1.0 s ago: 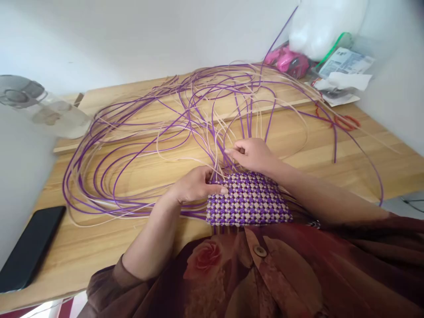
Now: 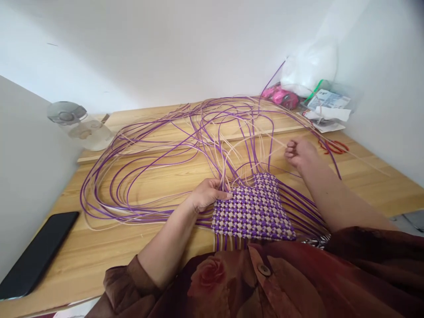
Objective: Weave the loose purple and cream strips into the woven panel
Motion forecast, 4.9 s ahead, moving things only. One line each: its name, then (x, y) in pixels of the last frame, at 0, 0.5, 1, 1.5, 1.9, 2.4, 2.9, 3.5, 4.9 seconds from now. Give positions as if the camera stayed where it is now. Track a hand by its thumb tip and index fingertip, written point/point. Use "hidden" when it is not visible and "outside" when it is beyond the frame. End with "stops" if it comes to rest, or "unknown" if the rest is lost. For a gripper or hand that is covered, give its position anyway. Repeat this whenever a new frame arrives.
cream weaving strip: (264, 135) (229, 171) (229, 172) (232, 183) (250, 210) (242, 210) (239, 207) (241, 210) (238, 208)
left hand: (235, 197)/(232, 194) (235, 198)/(231, 192) (234, 197)/(230, 192) (235, 197)/(233, 193) (238, 195)/(236, 192) (240, 195)/(233, 192) (239, 195)/(233, 192) (240, 194)/(234, 191) (235, 188)/(231, 191)
right hand: (275, 138)/(282, 148) (233, 180)/(232, 181) (231, 178)/(225, 176) (240, 186)/(241, 192) (235, 205)/(229, 200) (233, 179)/(225, 180) (232, 181)/(228, 180) (223, 178)/(226, 180) (238, 190)/(243, 194)

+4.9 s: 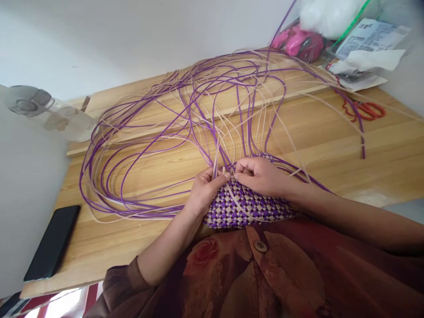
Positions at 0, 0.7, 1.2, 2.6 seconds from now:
cream weaving strip: (235, 196) (228, 196) (255, 171) (225, 170)
right hand: (235, 177)/(241, 180) (236, 195)/(225, 189) (227, 174)/(228, 177) (229, 176)/(232, 178)

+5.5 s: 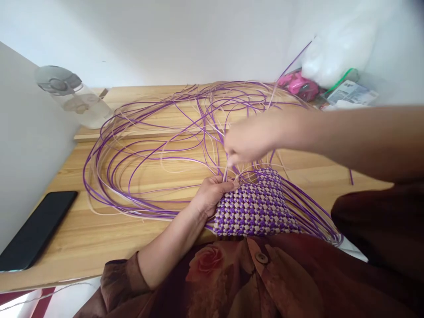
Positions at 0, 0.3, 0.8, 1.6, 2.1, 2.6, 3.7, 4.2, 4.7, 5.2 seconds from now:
purple and cream woven panel: (254, 208) (254, 209) (251, 205) (246, 202) (244, 202) (247, 199) (250, 197) (254, 204) (255, 201) (255, 206)
cream weaving strip: (226, 170) (206, 178) (203, 181) (236, 184) (241, 191) (242, 193) (241, 194) (235, 186) (232, 138) hidden
left hand: (241, 185)/(237, 185) (242, 186)/(238, 182) (240, 189)/(235, 177) (238, 180)/(235, 182) (239, 179)/(235, 184) (241, 181)/(238, 189) (239, 184)/(234, 190) (239, 182)/(234, 187) (235, 179)/(232, 188) (238, 181)/(235, 188)
right hand: (228, 165)/(233, 162) (225, 179)/(227, 184) (221, 182)/(225, 188) (240, 193)/(243, 196) (246, 200)/(250, 202) (248, 203)/(252, 207) (244, 208)/(251, 211) (230, 173)/(232, 179) (238, 127)/(242, 138) (286, 195)/(294, 198)

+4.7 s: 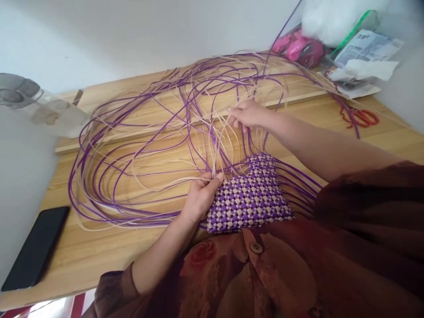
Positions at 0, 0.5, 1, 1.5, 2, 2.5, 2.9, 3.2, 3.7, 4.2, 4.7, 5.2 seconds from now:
purple and cream woven panel: (249, 198) (250, 203) (251, 204) (249, 204) (250, 204) (243, 201) (239, 197) (238, 196) (239, 193) (237, 193) (237, 188) (234, 185)
purple weaving strip: hidden (272, 181) (291, 138) (317, 81) (352, 2) stops
left hand: (225, 176)/(224, 185) (229, 179)/(228, 185) (228, 177)/(226, 188) (230, 175)/(227, 189) (228, 176)/(225, 191) (224, 175)/(217, 188) (221, 171)/(215, 184) (219, 170)/(215, 177) (217, 174)/(210, 172) (216, 172)/(210, 173) (215, 171)/(208, 173) (214, 168)/(206, 170)
right hand: (227, 114)/(233, 126) (285, 186)/(294, 189) unknown

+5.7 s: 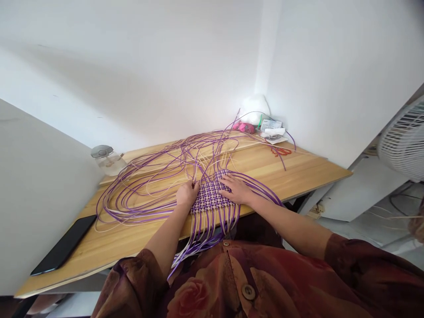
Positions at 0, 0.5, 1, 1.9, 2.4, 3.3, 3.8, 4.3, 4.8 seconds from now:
left hand: (198, 182)/(194, 187) (197, 182)/(195, 187) (197, 182)/(195, 187) (197, 182)/(194, 187) (197, 182)/(195, 187) (197, 182)/(194, 187) (198, 183)/(192, 181) stops
right hand: (219, 191)/(219, 180) (220, 191)/(219, 180) (220, 191)/(219, 180) (220, 191)/(219, 180) (220, 191)/(219, 181) (215, 199)/(212, 187) (217, 198)/(214, 187) (231, 203)/(226, 201) (230, 202)/(225, 201)

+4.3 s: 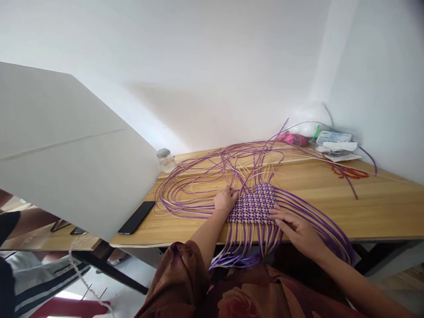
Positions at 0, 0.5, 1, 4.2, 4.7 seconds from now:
purple and cream woven panel: (252, 206) (251, 203) (250, 197) stops
right hand: (276, 222)/(269, 219) (274, 221)/(268, 219) (269, 210)/(266, 208) (265, 212)/(265, 206) (265, 212)/(266, 206)

